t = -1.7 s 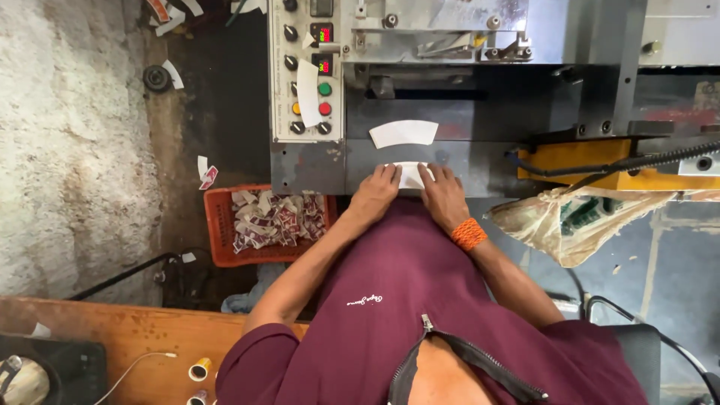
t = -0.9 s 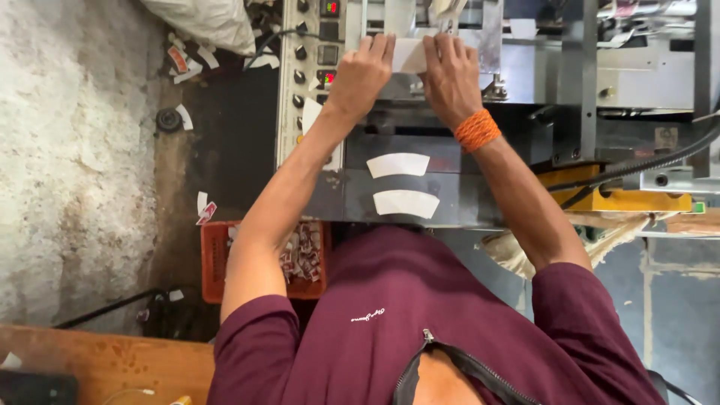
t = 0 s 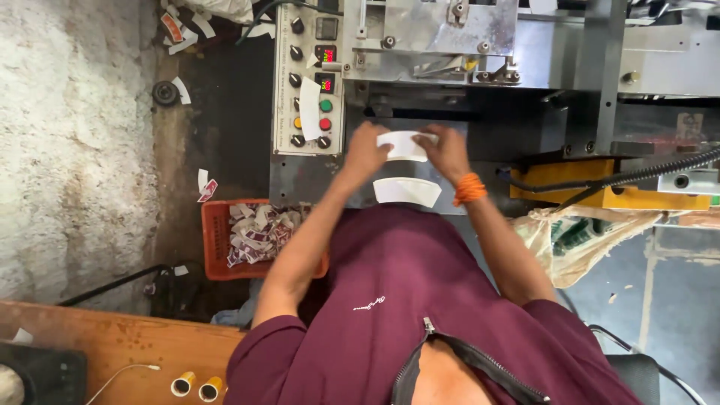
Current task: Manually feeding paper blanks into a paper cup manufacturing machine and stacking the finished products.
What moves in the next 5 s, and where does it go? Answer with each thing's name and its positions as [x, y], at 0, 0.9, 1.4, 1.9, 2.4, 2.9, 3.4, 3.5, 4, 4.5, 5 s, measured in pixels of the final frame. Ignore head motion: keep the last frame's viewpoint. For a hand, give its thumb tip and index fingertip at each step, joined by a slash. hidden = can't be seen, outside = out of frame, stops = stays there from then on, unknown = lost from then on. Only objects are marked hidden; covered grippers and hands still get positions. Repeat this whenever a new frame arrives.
white curved paper blank: [407, 190] [407, 190] [413, 34] [417, 62] [405, 147] [401, 148] [401, 148] [401, 148] [401, 148] hidden hidden
white curved paper blank: hidden hidden [406, 192] [406, 192] [406, 192] [406, 187] [410, 166] [415, 101] [412, 39] [407, 138] [401, 145]
left hand: [395, 149]/[392, 136] [391, 197]/[395, 177] [378, 46]/[391, 6] [386, 70]/[392, 58] [392, 151]/[390, 141] [389, 200]/[397, 177] [392, 174]/[395, 145] [385, 117]/[392, 88] [383, 50]/[389, 32] [395, 148]/[395, 133] [390, 198]/[395, 173]
right hand: [413, 140]/[417, 130] [416, 201]/[417, 177] [431, 55]/[432, 12] [441, 66]/[441, 57] [413, 148]/[417, 135] [419, 205]/[416, 176] [422, 174]/[423, 145] [431, 121]/[430, 83] [433, 54]/[434, 36] [417, 135]/[421, 120] [413, 194]/[417, 168]

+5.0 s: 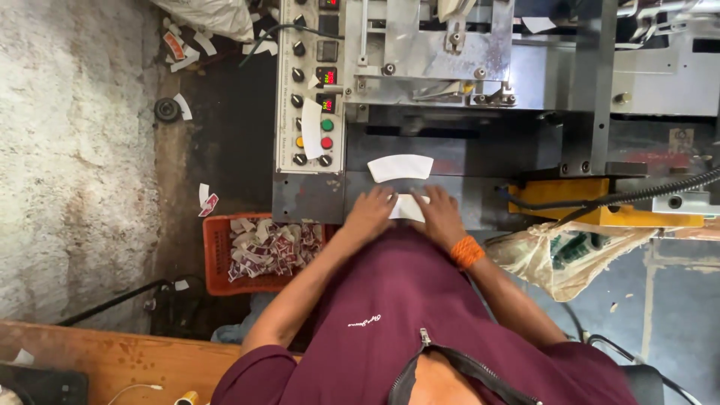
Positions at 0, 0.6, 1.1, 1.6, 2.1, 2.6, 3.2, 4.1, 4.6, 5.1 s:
white curved paper blank: [406, 207] [410, 195] [411, 73] [403, 145] [399, 166] [399, 166] [399, 166] hidden hidden hidden
white curved paper blank: hidden hidden [406, 210] [406, 210] [406, 210] [405, 206] [411, 68] [408, 164] [399, 169] [399, 169]
left hand: [391, 219]/[395, 194] [392, 199]/[396, 173] [381, 77]/[389, 51] [392, 157]/[392, 141] [391, 193]/[392, 178] [388, 211]/[393, 193] [380, 76]/[389, 45] [399, 169]/[399, 157] [392, 205]/[395, 192] [391, 207]/[394, 188]
right hand: [413, 215]/[417, 190] [420, 202]/[422, 175] [427, 86]/[429, 51] [419, 156]/[418, 130] [416, 187]/[426, 172] [413, 219]/[414, 195] [427, 86]/[429, 48] [420, 158]/[423, 149] [415, 204]/[420, 184] [414, 211]/[416, 186]

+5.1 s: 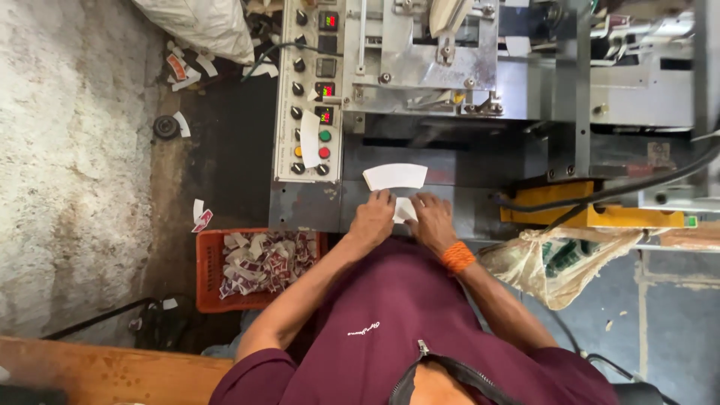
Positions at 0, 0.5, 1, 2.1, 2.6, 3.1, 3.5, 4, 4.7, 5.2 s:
white curved paper blank: [404, 209] [406, 79] [404, 129] [396, 173] [396, 173] [396, 173] hidden hidden hidden hidden
white curved paper blank: hidden [403, 215] [403, 215] [402, 210] [408, 72] [412, 93] [398, 168] stops
white curved paper blank: hidden hidden hidden hidden [403, 208] [403, 208] [403, 208] [404, 204] [404, 191] [405, 76]
left hand: [388, 213]/[390, 195] [376, 89]/[388, 55] [389, 138]/[387, 121] [387, 219]/[390, 202] [375, 86]/[384, 57] [385, 100]/[387, 89] [388, 173]/[387, 159] [392, 216]/[395, 200] [389, 200]/[390, 175] [378, 82]/[386, 52]
right hand: [410, 218]/[411, 194] [422, 94]/[423, 63] [431, 134]/[426, 118] [410, 223]/[410, 199] [423, 94]/[424, 58] [434, 100]/[430, 93] [406, 161]/[409, 153] [409, 212]/[412, 190] [414, 202]/[414, 175] [417, 92]/[420, 62]

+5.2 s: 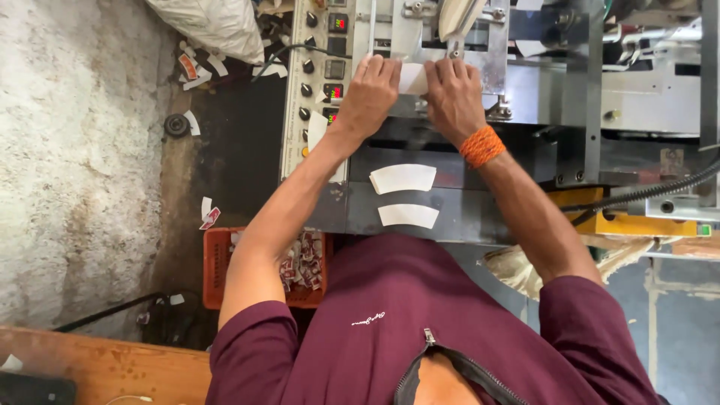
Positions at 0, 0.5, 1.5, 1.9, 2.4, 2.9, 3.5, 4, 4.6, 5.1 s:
white curved paper blank: [413, 78] [409, 139] [402, 173] [402, 173] [402, 173] hidden hidden hidden hidden hidden
white curved paper blank: [408, 215] [408, 215] [406, 211] [416, 106] [415, 81] [407, 165] [403, 172] [403, 172] [403, 172] hidden
white curved paper blank: hidden hidden hidden [407, 212] [407, 212] [407, 212] [405, 212] [411, 176] [414, 76] [410, 159]
left hand: [385, 83]/[394, 53] [399, 146]/[399, 130] [392, 223]/[393, 204] [387, 120]/[393, 93] [389, 91]/[393, 77] [397, 171]/[394, 158] [391, 222]/[396, 203] [395, 186]/[395, 164] [389, 85]/[390, 77] [401, 167]/[399, 155]
right hand: [425, 93]/[428, 63] [426, 155]/[426, 125] [412, 222]/[412, 200] [429, 130]/[429, 92] [432, 92]/[433, 81] [420, 162]/[423, 151] [411, 223]/[414, 200] [420, 188]/[422, 159] [429, 90]/[432, 74] [419, 161]/[421, 145]

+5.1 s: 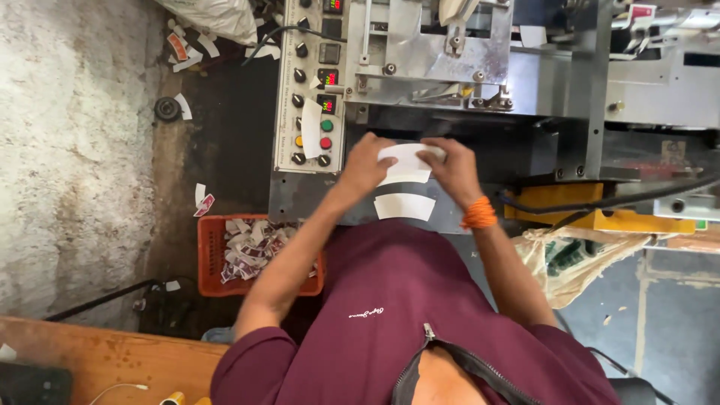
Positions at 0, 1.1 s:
white curved paper blank: [407, 156] [399, 170]
left hand: [398, 163]/[396, 150] [389, 220]/[394, 199]
right hand: [417, 158]/[419, 141] [412, 223]/[411, 196]

